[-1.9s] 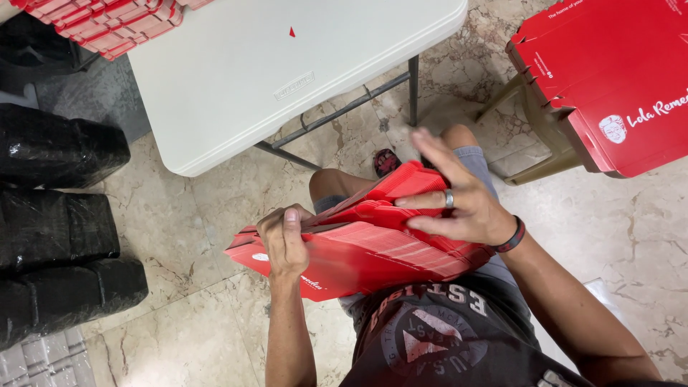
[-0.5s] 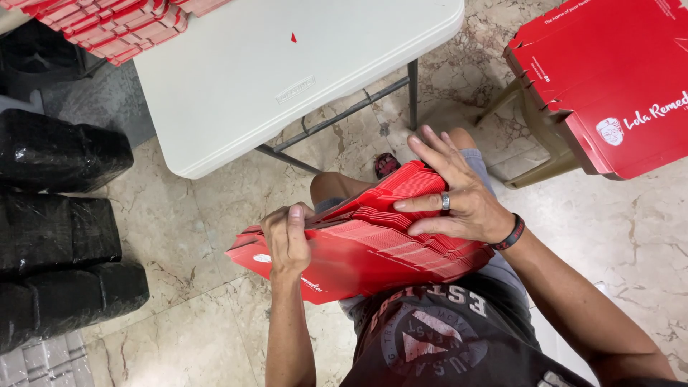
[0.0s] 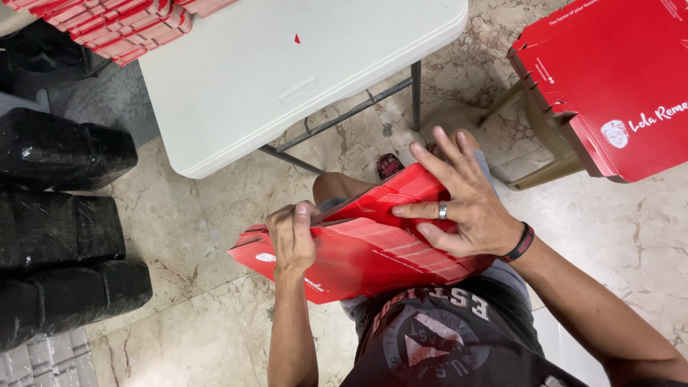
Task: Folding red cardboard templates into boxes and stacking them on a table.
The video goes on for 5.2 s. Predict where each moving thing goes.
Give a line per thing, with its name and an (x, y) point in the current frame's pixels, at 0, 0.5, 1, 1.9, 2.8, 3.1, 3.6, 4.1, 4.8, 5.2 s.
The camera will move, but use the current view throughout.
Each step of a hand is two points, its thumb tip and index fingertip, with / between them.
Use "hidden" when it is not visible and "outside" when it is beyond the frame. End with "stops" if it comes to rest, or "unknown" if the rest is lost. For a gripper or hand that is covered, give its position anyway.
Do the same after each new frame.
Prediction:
left hand: (300, 204)/(320, 217) (299, 205)/(321, 219) (300, 205)/(320, 217) (301, 203)/(321, 218) (301, 202)/(321, 219) (300, 199)/(319, 221) (314, 198)/(333, 218) stops
right hand: (415, 223)/(394, 210) (405, 236)/(395, 211) (408, 232)/(398, 214) (401, 240)/(391, 215) (404, 226)/(394, 220) (403, 217)/(389, 211) (421, 222)/(401, 205) (413, 233)/(406, 201) (412, 227)/(405, 205) (415, 226)/(403, 217)

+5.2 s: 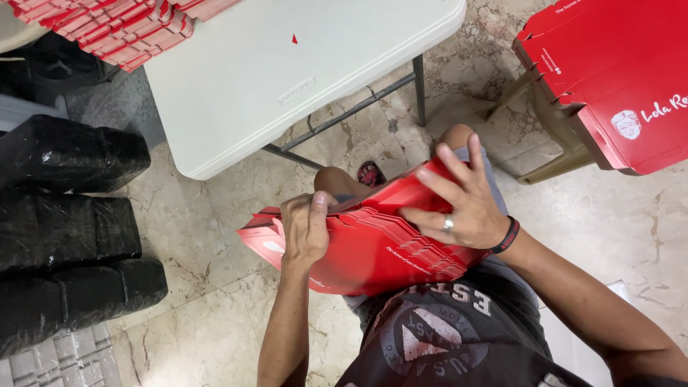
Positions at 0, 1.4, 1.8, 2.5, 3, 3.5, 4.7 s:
stack of red cardboard templates: (371, 240) (369, 238) (370, 238) (370, 238) (371, 237) (392, 217) (376, 208)
left hand: (315, 192)/(335, 214) (319, 193)/(338, 213) (319, 194)/(338, 216) (320, 195)/(340, 214) (372, 151)/(359, 171) (391, 128)/(385, 152) outside
right hand: (414, 223)/(401, 214) (399, 239)/(387, 210) (400, 232)/(390, 210) (399, 220)/(391, 208) (410, 180)/(407, 156) (419, 143)/(460, 101) (433, 161)/(450, 132)

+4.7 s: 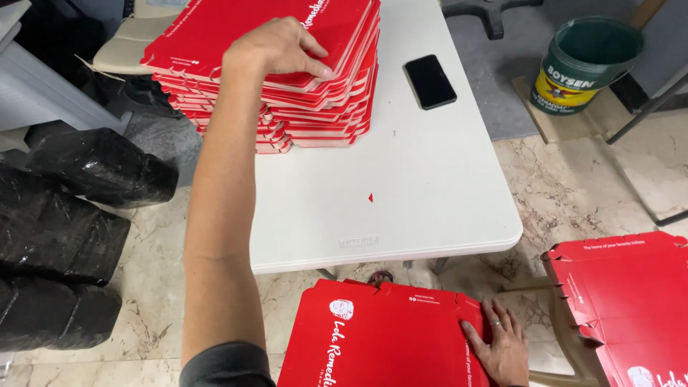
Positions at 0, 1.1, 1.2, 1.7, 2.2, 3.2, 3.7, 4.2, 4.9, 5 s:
stack of red cardboard templates: (392, 349) (397, 351) (397, 352) (393, 351) (401, 354) (423, 375) (427, 358) (418, 374) outside (443, 386)
red cardboard template: (253, 22) (251, 29) (247, 29) (254, 27) (289, 74) (418, 373) outside (411, 384) hidden hidden
left hand: (329, 80)/(320, 51) (326, 83)/(324, 57) (327, 82)/(325, 55) (319, 46)/(312, 50) (347, 96)/(344, 102) outside (154, 361)/(151, 335) (290, 321)/(298, 296) (368, 343)/(359, 321) (358, 345)/(355, 327)
right hand: (464, 329)/(486, 304) (468, 330)/(491, 305) (467, 331)/(489, 306) (465, 331)/(487, 305) (470, 317)/(491, 296) (549, 335)/(490, 326) (449, 350)/(412, 354) outside/(512, 359) outside/(529, 381) outside

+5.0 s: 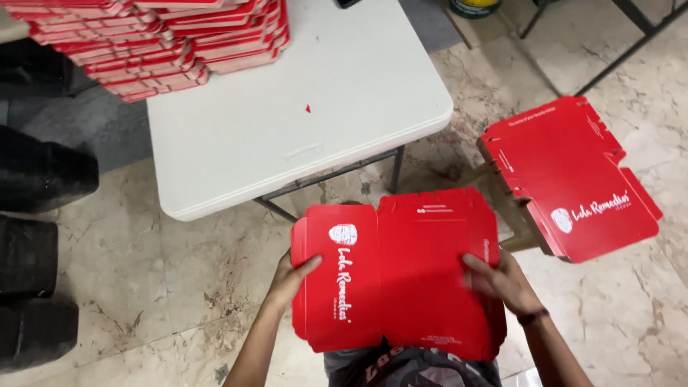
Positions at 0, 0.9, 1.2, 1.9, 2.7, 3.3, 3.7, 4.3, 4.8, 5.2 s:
stack of red cardboard templates: (398, 274) (287, 58) (296, 35) (324, 56) (312, 40) (314, 40) (429, 66) (583, 177) (583, 178) (587, 174)
left hand: (318, 263)/(313, 252) (189, 106)/(158, 73) (195, 100)/(178, 81) (208, 112)/(199, 108) (221, 122)/(189, 98) (214, 130)/(196, 109) (291, 131)/(289, 99) (528, 114)/(537, 106) (540, 117)/(535, 106) (550, 119)/(533, 116)
right hand: (465, 260)/(470, 260) (408, 47)/(424, 24) (416, 27)/(421, 25) (463, 25)/(448, 33) (454, 23)/outside (449, 41)/(448, 22) (586, 105)/(585, 84) (653, 241)/(644, 244) (644, 233)/(636, 238) (654, 220)/(644, 248)

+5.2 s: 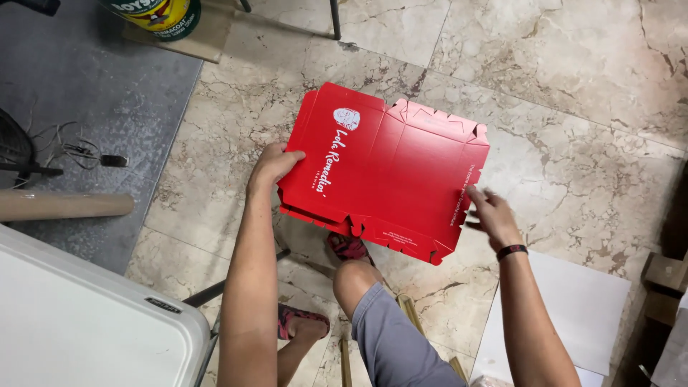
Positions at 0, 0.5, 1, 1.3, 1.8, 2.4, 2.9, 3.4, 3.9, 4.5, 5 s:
stack of red cardboard templates: (384, 172) (389, 173) (384, 197) (392, 181) (388, 181) (389, 178) (392, 176) (390, 177) (375, 181) (386, 181) (391, 199)
left hand: (306, 159)/(297, 154) (322, 153)/(306, 153) (297, 228)/(272, 206) (327, 235)/(306, 221) (327, 229)/(300, 220) (327, 234)/(302, 218) (329, 235)/(308, 217) (329, 234)/(310, 216) (306, 224)/(274, 219) (299, 170)/(295, 167) (272, 322)/(249, 300)
right hand: (462, 187)/(480, 195) (452, 193)/(471, 199) (430, 127)/(438, 117) (345, 93)/(360, 98) (339, 107)/(357, 104) (337, 105)/(360, 103) (336, 105)/(359, 103) (339, 104)/(357, 104) (361, 88)/(372, 74) (432, 217)/(449, 223) (385, 220)/(382, 218)

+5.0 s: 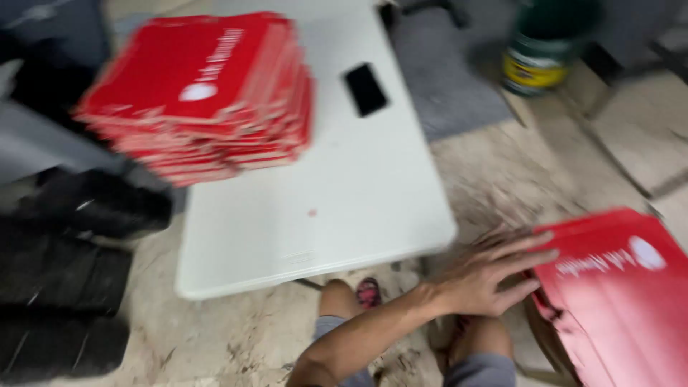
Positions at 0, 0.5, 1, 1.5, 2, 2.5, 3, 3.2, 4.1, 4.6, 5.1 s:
stack of red cardboard templates: (621, 306) (589, 283) (606, 296) (613, 289) (571, 261) stops
thin bundle of red cardboard templates: (188, 65) (188, 65) (188, 65) (188, 65) (188, 65) (188, 65) (108, 76) (109, 74) (113, 75) (58, 68) (55, 175)
left hand: (525, 274)/(545, 247) (429, 297)/(432, 269) (542, 218)/(521, 214) (546, 207)/(523, 221) (459, 258)/(471, 219) (212, 105)/(194, 79) (223, 100)/(212, 76) (224, 101)/(210, 75) (216, 94)/(205, 79) (143, 38)/(144, 30) (153, 233)/(137, 223)
right hand: (564, 315)/(549, 312) (607, 348)/(592, 346) (656, 377)/(638, 386) (659, 374)/(634, 374) (532, 339)/(554, 319) (421, 307)/(440, 288) (411, 303)/(429, 283) (412, 301)/(432, 282) (416, 301)/(439, 287) (421, 300)/(441, 282) (367, 264)/(372, 263)

